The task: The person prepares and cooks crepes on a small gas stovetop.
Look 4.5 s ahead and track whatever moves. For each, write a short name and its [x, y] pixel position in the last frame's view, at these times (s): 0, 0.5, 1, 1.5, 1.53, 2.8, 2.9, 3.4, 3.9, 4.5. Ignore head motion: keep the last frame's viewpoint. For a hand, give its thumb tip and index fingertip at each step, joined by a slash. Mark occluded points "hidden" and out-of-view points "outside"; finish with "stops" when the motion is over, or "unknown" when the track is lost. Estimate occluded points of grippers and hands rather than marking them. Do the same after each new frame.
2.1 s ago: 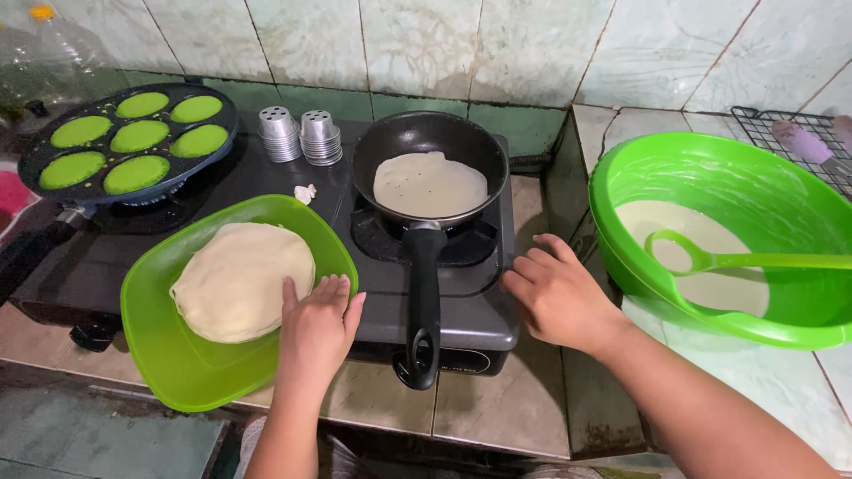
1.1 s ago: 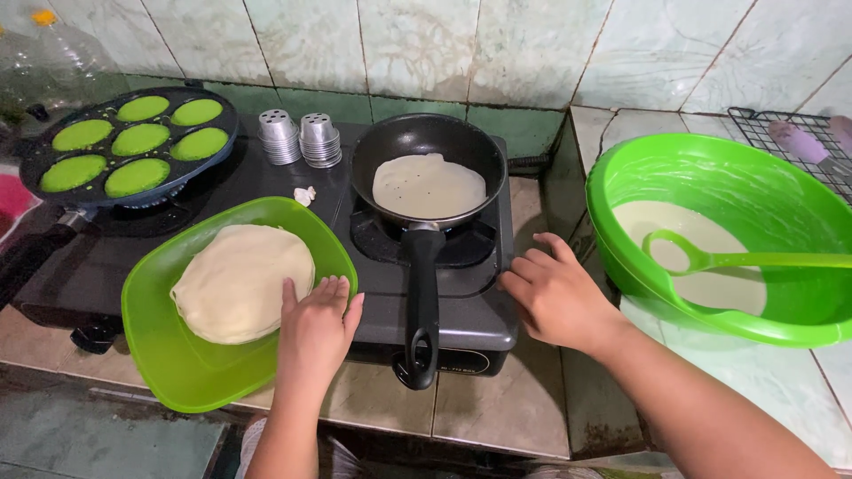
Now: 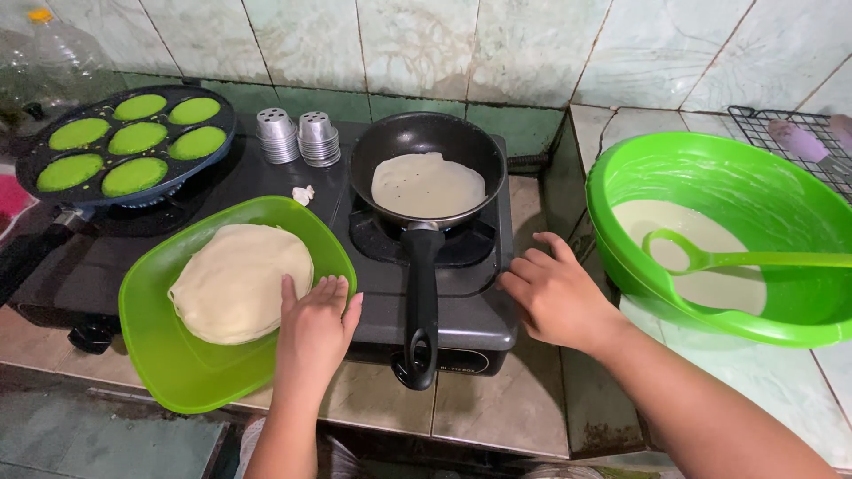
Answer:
small black frying pan: [427, 185] [427, 185] [427, 185] [427, 185] [427, 185] [427, 185] [427, 185] [428, 183] [423, 180] [312, 151]
thin cooked crepe: [427, 185] [427, 185] [427, 185] [427, 185] [427, 185] [427, 185] [426, 184] [428, 183] [425, 181] [315, 138]
left hand: [358, 296]/[342, 283] [359, 296]/[341, 284] [359, 296]/[341, 283] [360, 296]/[341, 283] [359, 296]/[342, 283] [398, 269]/[432, 279] [413, 257]/[438, 268] [429, 256]/[432, 267] [427, 269]/[418, 285] [344, 329]/[345, 324]

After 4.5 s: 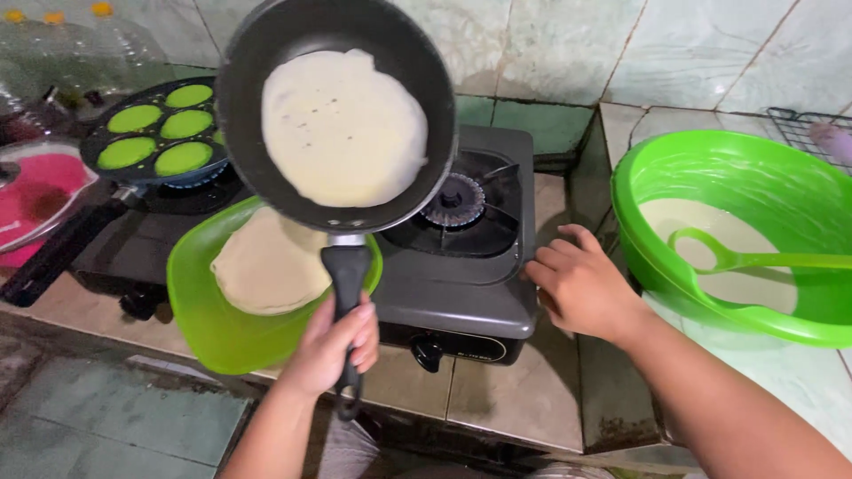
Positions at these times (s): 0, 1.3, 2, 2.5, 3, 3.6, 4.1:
small black frying pan: [339, 140] [237, 242] [220, 195] [362, 132] [477, 89] [557, 73] [573, 71]
green plastic ladle: [756, 259] [756, 259] [756, 259] [756, 259] [780, 246] [801, 260] [810, 228]
thin cooked crepe: [342, 129] hidden [281, 250] stops
left hand: [366, 312]/[366, 308] [182, 372]/[147, 385] [189, 348]/[160, 359] [358, 317]/[347, 314] [533, 266]/[513, 274] [646, 207]/[608, 217] [659, 203]/[633, 192]
right hand: [545, 296]/[534, 275] [541, 294]/[524, 277] [540, 296]/[526, 278] [697, 236]/[689, 213] [837, 250]/outside outside outside

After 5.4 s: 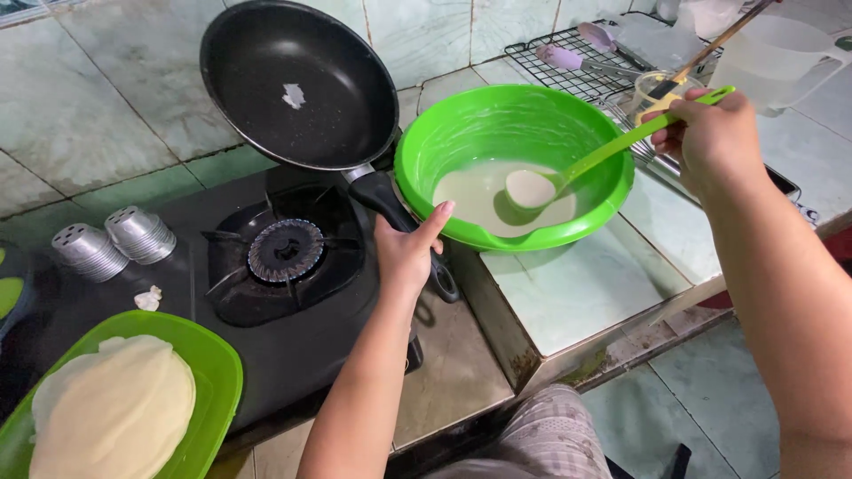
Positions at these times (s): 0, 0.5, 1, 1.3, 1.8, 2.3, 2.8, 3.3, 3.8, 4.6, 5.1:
small black frying pan: [306, 101] [243, 160] [298, 256] [306, 273] [322, 279] [319, 278] [273, 268] [219, 248] [236, 251] [221, 269] [218, 272]
green plastic ladle: [604, 153] [604, 131] [566, 107] [545, 104] [523, 110] [421, 108] [310, 145] [245, 139] [310, 146] [234, 178] [198, 179]
left hand: [447, 205]/[423, 194] [336, 263]/[336, 276] [285, 373]/[291, 385] [295, 395]/[287, 423] [309, 396]/[295, 428] [308, 400]/[291, 440] [272, 425]/[277, 433] [253, 408]/[256, 413] [227, 365]/[202, 397] [279, 360]/[285, 394] [288, 371]/[296, 413]
right hand: [679, 101]/[692, 93] [680, 80]/[694, 66] [641, 57]/[650, 41] [627, 45]/[620, 41] [599, 51]/[596, 43] [484, 21]/[487, 38] [320, 84]/[332, 64] [272, 57]/[272, 75] [329, 87]/[342, 71] [248, 176]/[241, 148] [209, 173]/[206, 154]

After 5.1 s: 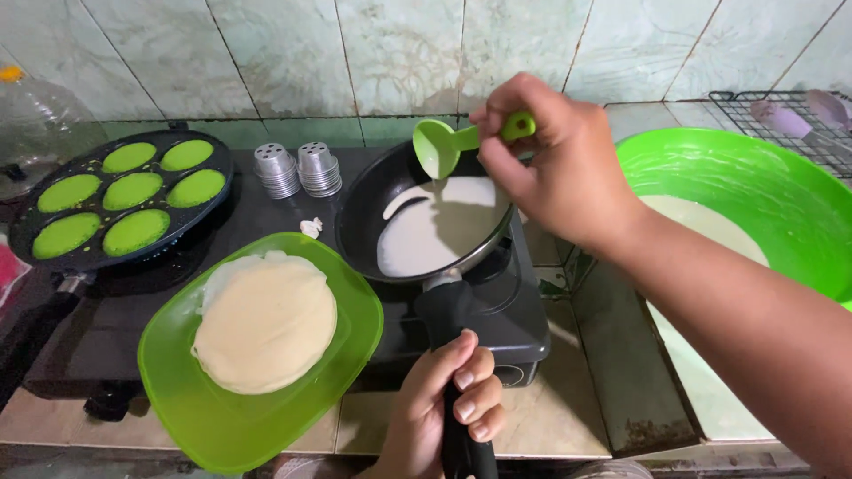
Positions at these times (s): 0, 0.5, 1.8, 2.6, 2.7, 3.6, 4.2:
small black frying pan: [427, 224] [428, 172] [449, 192] [462, 212] [461, 215] [450, 179] [448, 182]
green plastic ladle: [469, 137] [492, 67] [547, 129] [516, 119] [513, 119] [497, 80] [479, 103]
left hand: [457, 336]/[453, 377] [455, 334]/[463, 333] [409, 285]/[388, 317] [475, 344]/[490, 339] [479, 350]/[494, 343] [514, 355]/[514, 342] [515, 360]/[512, 344]
right hand: [483, 135]/[494, 117] [527, 46]/[560, 33] [559, 118]/[577, 111] [529, 119]/[543, 113] [525, 118]/[540, 112] [520, 79]/[548, 72] [500, 111]/[516, 101]

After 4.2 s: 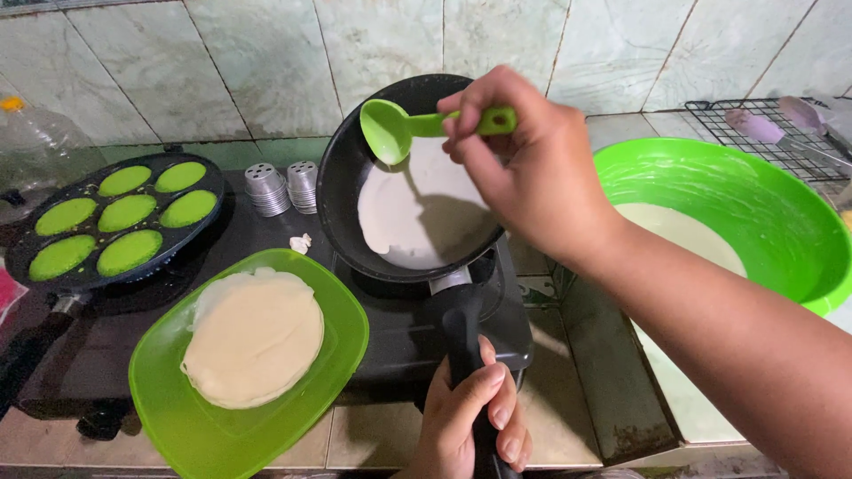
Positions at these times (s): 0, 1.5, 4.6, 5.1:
small black frying pan: [418, 200] [439, 190] [423, 222] [423, 222]
green plastic ladle: [431, 125] [519, 142] [734, 221] [734, 221]
left hand: [491, 373]/[488, 357] [405, 358]/[396, 362] unknown
right hand: [453, 132]/[466, 122] [591, 112]/[610, 111] [755, 284]/[720, 250] [821, 349]/[796, 313]

